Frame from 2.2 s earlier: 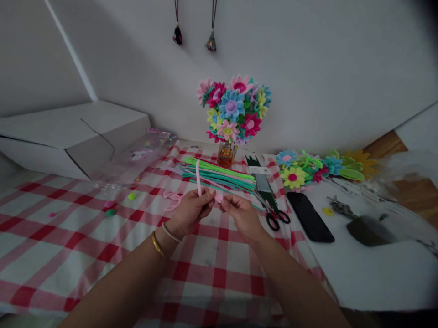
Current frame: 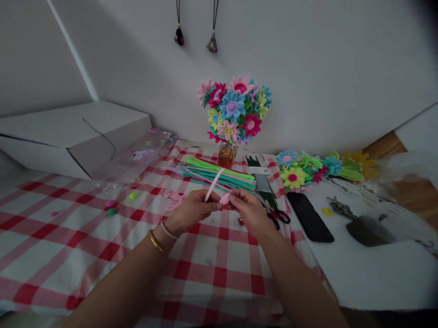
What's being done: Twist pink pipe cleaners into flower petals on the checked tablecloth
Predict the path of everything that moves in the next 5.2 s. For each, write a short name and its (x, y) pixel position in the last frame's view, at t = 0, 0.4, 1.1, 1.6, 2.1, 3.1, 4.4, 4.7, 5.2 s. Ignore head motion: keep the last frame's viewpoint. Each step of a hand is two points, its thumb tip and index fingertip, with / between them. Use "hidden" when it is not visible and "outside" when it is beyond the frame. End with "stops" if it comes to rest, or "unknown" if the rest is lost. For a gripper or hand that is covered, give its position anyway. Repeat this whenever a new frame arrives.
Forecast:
left hand: (223, 205)/(221, 205) (224, 206)/(222, 209) (229, 206)/(225, 207) (230, 208)/(228, 209) (223, 201)/(222, 200) (223, 203)/(222, 203) (218, 191)/(215, 199) (222, 196)/(219, 202) (217, 195)/(214, 198)
right hand: (231, 196)/(229, 196) (228, 199)/(226, 199) (232, 197)/(231, 198) (234, 195)/(233, 200) (228, 201)/(231, 205) (226, 208)/(229, 209) (222, 205)/(221, 204) (227, 204)/(226, 207) (223, 204)/(223, 206)

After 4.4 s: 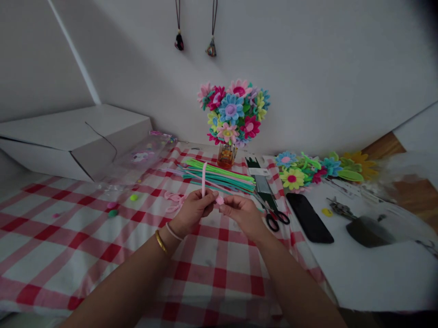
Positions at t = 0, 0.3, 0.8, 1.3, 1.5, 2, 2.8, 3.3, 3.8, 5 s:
pink pipe cleaner: (211, 196) (214, 197) (210, 197) (209, 196) (209, 195) (187, 185) (217, 204) (218, 206) (223, 210) (218, 208)
left hand: (218, 192)/(215, 200) (221, 197)/(218, 203) (216, 196)/(214, 200) (215, 194)/(212, 200) (215, 194)/(214, 198) (188, 175)/(190, 177) (219, 205)/(219, 209) (216, 200)/(216, 205) (223, 204)/(223, 209) (222, 207)/(223, 210)
right hand: (221, 206)/(221, 205) (226, 205)/(226, 208) (223, 205)/(222, 207) (222, 205)/(221, 207) (223, 202)/(222, 202) (222, 200)/(218, 199) (228, 199)/(225, 198) (227, 205)/(223, 205) (227, 201)/(226, 202) (228, 199)/(225, 197)

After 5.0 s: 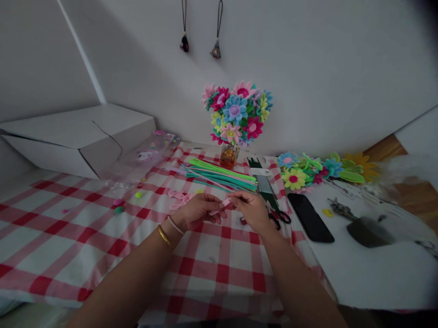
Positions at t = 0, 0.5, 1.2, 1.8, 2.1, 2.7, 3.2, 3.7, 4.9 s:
pink pipe cleaner: (222, 206) (216, 212) (222, 209) (225, 203) (227, 199) (229, 194) (224, 195) (221, 193) (227, 199)
left hand: (225, 205)/(226, 208) (223, 207)/(224, 211) (222, 212)/(223, 216) (224, 204)/(223, 210) (224, 201)/(228, 200) (227, 201)/(234, 196) (227, 202)/(228, 201) (222, 195)/(222, 195) (227, 200)/(224, 207)
right hand: (232, 197)/(229, 195) (227, 206)/(223, 206) (227, 209)/(225, 211) (228, 203)/(227, 206) (231, 200)/(231, 204) stops

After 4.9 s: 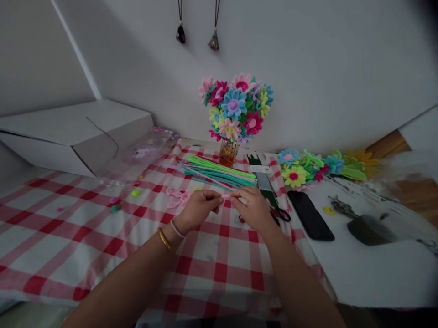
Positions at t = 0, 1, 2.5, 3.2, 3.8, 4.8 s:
right hand: (232, 198)/(229, 199) (225, 204)/(220, 209) (226, 204)/(229, 212) (227, 199)/(231, 209) (228, 204)/(227, 211) (229, 196)/(227, 202)

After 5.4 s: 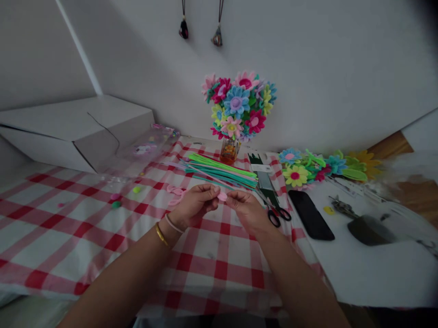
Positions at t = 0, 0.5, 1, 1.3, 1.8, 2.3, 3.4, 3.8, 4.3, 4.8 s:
left hand: (221, 189)/(217, 196) (219, 186)/(218, 191) (222, 190)/(220, 195) (223, 191)/(219, 196) (223, 193)/(220, 196) (223, 194)/(221, 197) (223, 193)/(219, 201) (227, 202)/(227, 197) stops
right hand: (226, 199)/(225, 198) (230, 195)/(229, 193) (228, 198)/(224, 196) (229, 198)/(226, 198) (228, 197)/(227, 199) (227, 197)/(227, 195) (225, 201)/(224, 202) (230, 193)/(228, 196) (230, 197)/(228, 198) (234, 193)/(229, 194)

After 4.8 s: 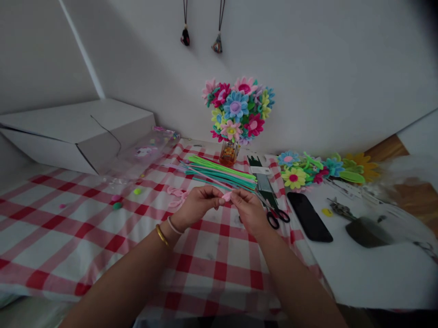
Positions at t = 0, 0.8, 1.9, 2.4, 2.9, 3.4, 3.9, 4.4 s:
left hand: (227, 201)/(224, 200) (228, 205)/(225, 208) (226, 201)/(223, 205) (226, 203)/(223, 204) (223, 203)/(222, 205) (222, 197)/(220, 202) (219, 192)/(220, 197) (220, 195)/(220, 198)
right hand: (233, 194)/(228, 196) (231, 194)/(230, 200) (232, 194)/(230, 197) (228, 196)/(226, 199) (225, 198)/(224, 206) (223, 205)/(222, 209) (228, 199)/(223, 197) (227, 199)/(224, 202)

